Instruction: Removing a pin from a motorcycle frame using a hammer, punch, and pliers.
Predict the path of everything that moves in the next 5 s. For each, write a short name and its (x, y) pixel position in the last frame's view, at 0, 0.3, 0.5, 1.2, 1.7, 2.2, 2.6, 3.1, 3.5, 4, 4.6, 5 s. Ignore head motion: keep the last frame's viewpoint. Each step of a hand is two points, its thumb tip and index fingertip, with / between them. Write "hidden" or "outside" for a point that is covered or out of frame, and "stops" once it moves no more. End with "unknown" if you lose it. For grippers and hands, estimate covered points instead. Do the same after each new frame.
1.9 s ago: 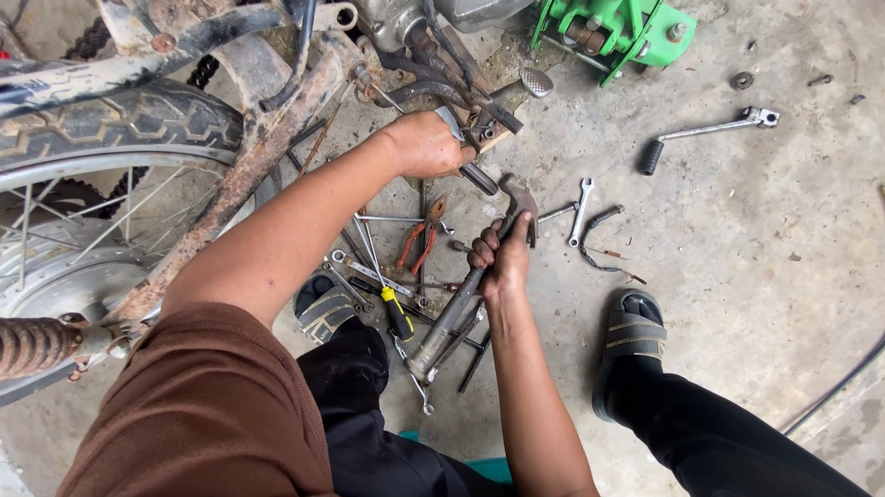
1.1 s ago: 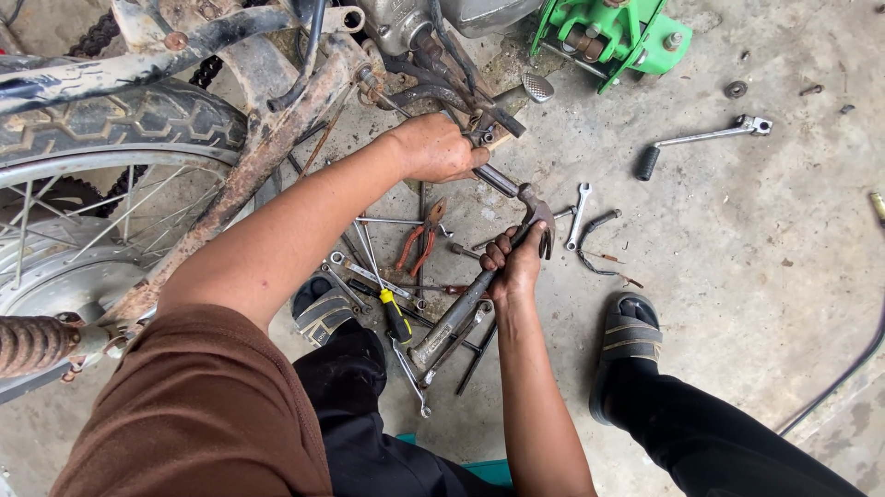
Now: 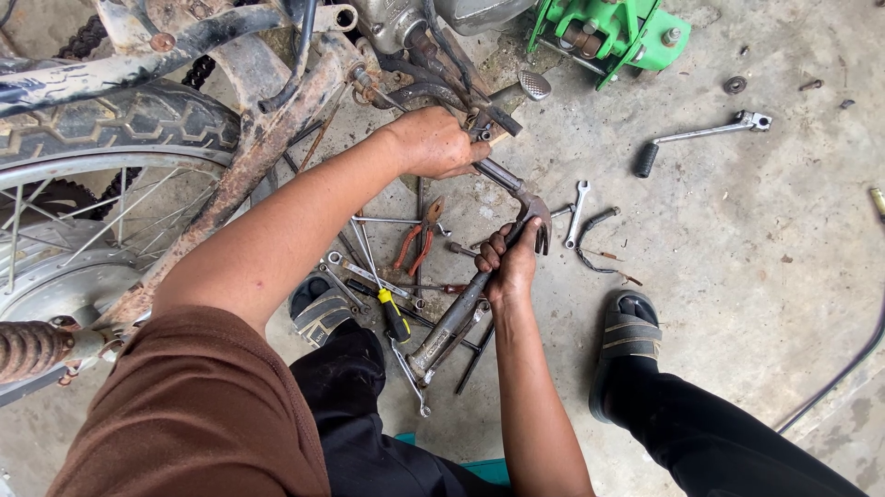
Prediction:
claw hammer: (491, 271) (492, 269) (500, 271) (514, 272) (523, 265) (511, 272) (511, 291) (529, 269) (517, 282) (553, 277) (543, 264) (516, 279)
long screwdriver (punch) with dark brown handle: (448, 144) (449, 141) (448, 137) (446, 138) (447, 138) (452, 149) (459, 154) (458, 148) (449, 148) (417, 159) (418, 218) (448, 250)
left hand: (470, 168)/(472, 149) (471, 168)/(472, 148) (470, 165)/(472, 143) (464, 170)/(464, 150) (471, 167)/(466, 153) (465, 176)/(477, 148) (471, 177)/(483, 148) (470, 182)/(479, 152) (465, 170)/(469, 147) (443, 190)/(446, 160) (437, 244)/(431, 230) (452, 266)/(466, 262)
right hand: (539, 217)/(503, 230) (543, 218)/(507, 230) (559, 221)/(524, 231) (570, 226)/(538, 238) (565, 227)/(538, 237) (536, 252)/(511, 260) (572, 267)/(530, 270) (549, 245)/(536, 262) (545, 253)/(545, 261) (633, 286)/(574, 275) (480, 235)/(495, 240) (451, 179)/(437, 203)

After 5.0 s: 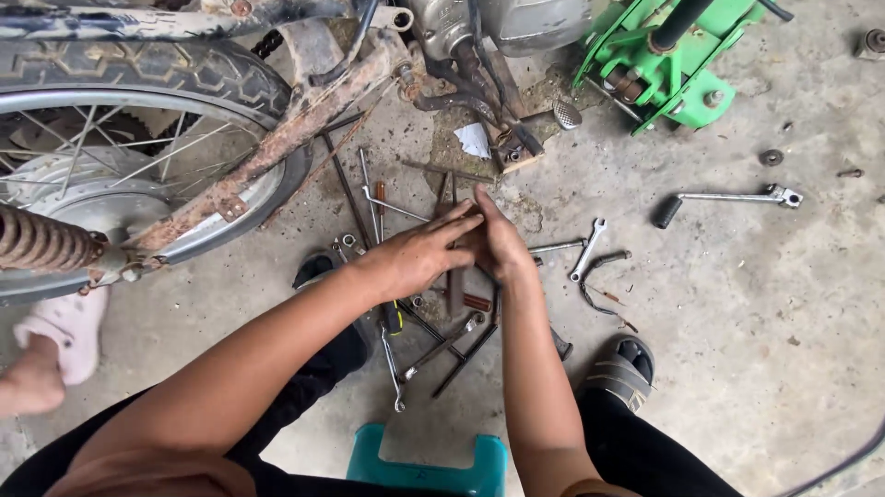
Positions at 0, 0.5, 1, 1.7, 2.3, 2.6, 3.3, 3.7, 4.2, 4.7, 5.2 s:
claw hammer: (514, 294) (499, 279) stops
long screwdriver (punch) with dark brown handle: (454, 248) (379, 172) (362, 146) (363, 132) (411, 186) (376, 139) (369, 142) (377, 141) (379, 147) (396, 160) (439, 150)
left hand: (453, 262)/(467, 262) (380, 218)/(369, 198) (355, 176)/(360, 173) (358, 149)/(363, 140) (400, 200)/(397, 204) (371, 172)/(365, 161) (361, 162)/(359, 154) (373, 170)/(371, 170) (377, 170)/(373, 171) (419, 208)/(410, 219) (450, 202)/(425, 175)
right hand: (469, 184)/(454, 206) (380, 122)/(364, 132) (390, 98)/(368, 110) (398, 91)/(374, 103) (411, 139)/(412, 150) (398, 102)/(375, 120) (395, 92)/(378, 112) (400, 92)/(382, 115) (399, 92)/(384, 118) (401, 119)/(381, 136) (440, 129)/(423, 131)

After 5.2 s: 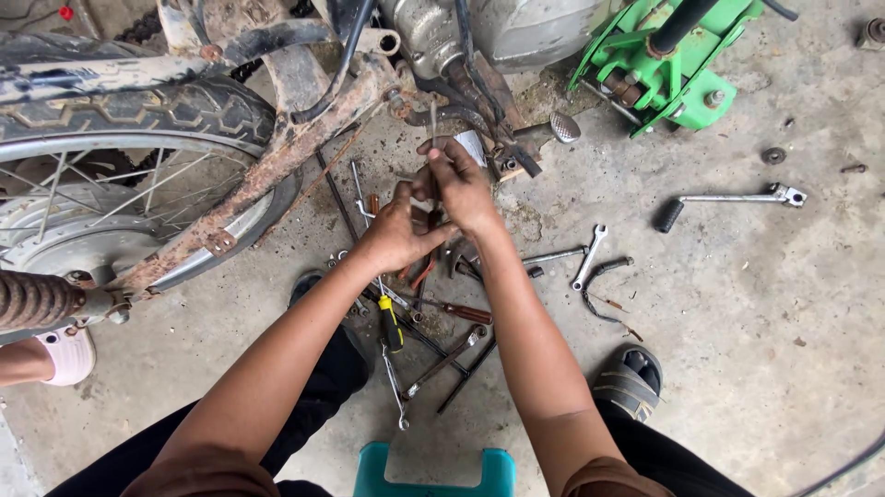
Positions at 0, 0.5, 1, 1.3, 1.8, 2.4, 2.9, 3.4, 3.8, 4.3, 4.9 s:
claw hammer: (501, 286) (501, 286) (501, 286) (501, 286) (501, 286) (527, 304) (574, 279) (553, 286) (566, 281) (570, 270) (555, 273)
long screwdriver (punch) with dark brown handle: (434, 173) (464, 161) (465, 156) (464, 155) (488, 158) (486, 152) (491, 153) (493, 150) (492, 150) (496, 145) (492, 151)
left hand: (447, 227)/(420, 198) (437, 208)/(417, 168) (429, 193)/(417, 163) (450, 179)/(443, 176) (509, 184)/(510, 169) (513, 167)/(507, 152) (517, 165)/(512, 153) stops
right hand: (434, 151)/(417, 153) (448, 146)/(435, 144) (442, 142)/(433, 137) (442, 143)/(435, 138) (479, 179)/(467, 169) (493, 279)/(502, 267) (610, 251)/(571, 260) (587, 253)/(551, 262) (603, 246)/(566, 255) (604, 245)/(572, 263) (582, 251)/(544, 260)

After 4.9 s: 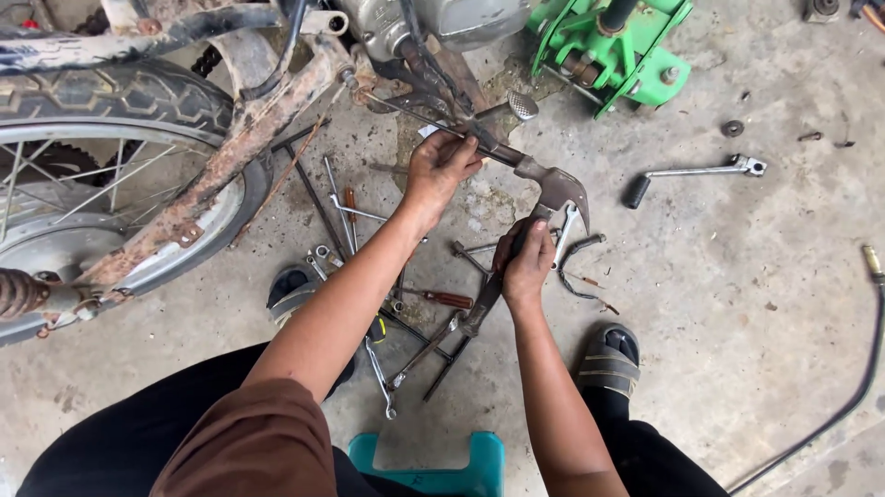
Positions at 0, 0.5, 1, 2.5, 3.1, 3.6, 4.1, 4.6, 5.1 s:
claw hammer: (517, 246) (519, 272) (492, 277) (483, 282) (479, 292) (484, 291) (528, 269) (527, 263) (514, 274)
long screwdriver (punch) with dark brown handle: (448, 131) (443, 138) (437, 146) (435, 154) (433, 151) (435, 145) (434, 149) (434, 146) (410, 172)
left hand: (472, 138)/(468, 135) (461, 142)/(461, 140) (459, 150)/(458, 147) (459, 152)/(451, 153) (459, 153)/(457, 153) (457, 154)/(453, 155) (458, 159)/(455, 158) (451, 149)/(445, 144) (429, 192)/(425, 177)
right hand: (542, 223)/(507, 236) (544, 226)/(530, 226) (540, 219)/(512, 231) (523, 222)/(505, 244) (544, 237)/(520, 250) (531, 233)/(508, 253) (595, 248)/(561, 257) (556, 244)/(537, 252) (526, 229)/(521, 242)

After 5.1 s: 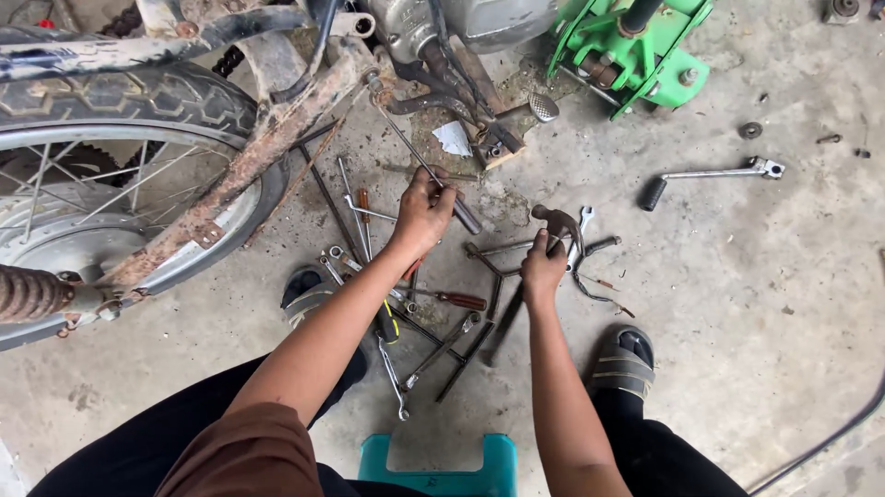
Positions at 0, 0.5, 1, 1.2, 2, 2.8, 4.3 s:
claw hammer: (531, 276) (550, 277) (537, 272) stops
long screwdriver (punch) with dark brown handle: (431, 173) (360, 164) (332, 138) (343, 128) (346, 125) (346, 133) (428, 185)
left hand: (450, 193)/(446, 178) (366, 182)/(373, 163) (336, 155)/(344, 132) (339, 149)/(354, 122) (356, 143)/(364, 108) (356, 140)/(359, 109) (450, 187)/(428, 169)
right hand: (544, 232)/(538, 244) (494, 231)/(502, 230) (473, 209)/(475, 208) (459, 185)/(459, 185) (405, 77)/(405, 74) (401, 74)/(396, 73) (448, 209)/(443, 191)

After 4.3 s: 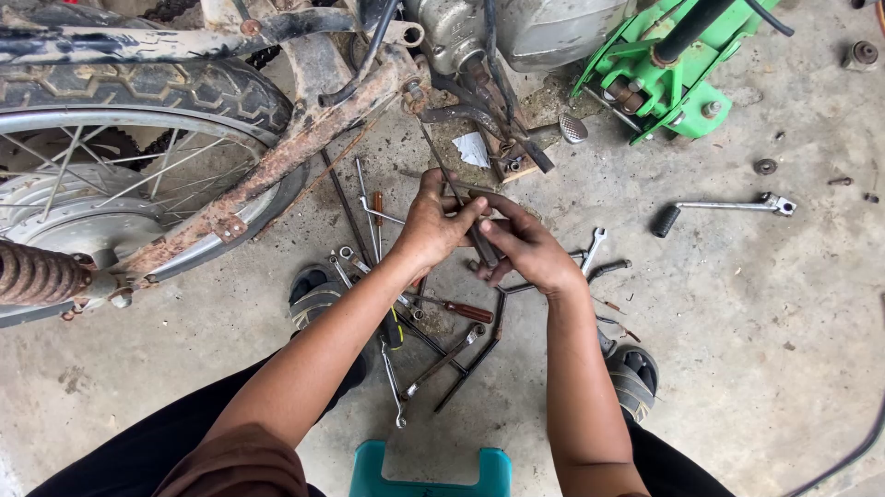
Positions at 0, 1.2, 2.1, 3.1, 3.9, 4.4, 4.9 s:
long screwdriver (punch) with dark brown handle: (456, 193) (491, 151) (487, 154) (461, 163) (469, 164) (454, 168) (450, 166)
left hand: (477, 197)/(455, 177) (504, 178)/(518, 149) (473, 147)/(474, 142) (462, 147)/(475, 160) (456, 138)/(461, 136) (456, 146)/(457, 137) (444, 137)/(455, 138)
right hand: (478, 220)/(470, 201) (526, 162)/(554, 147) (494, 176)/(500, 182) (470, 181)/(476, 211) (470, 181)/(459, 172) (464, 190)/(457, 174) (450, 198)/(447, 175)

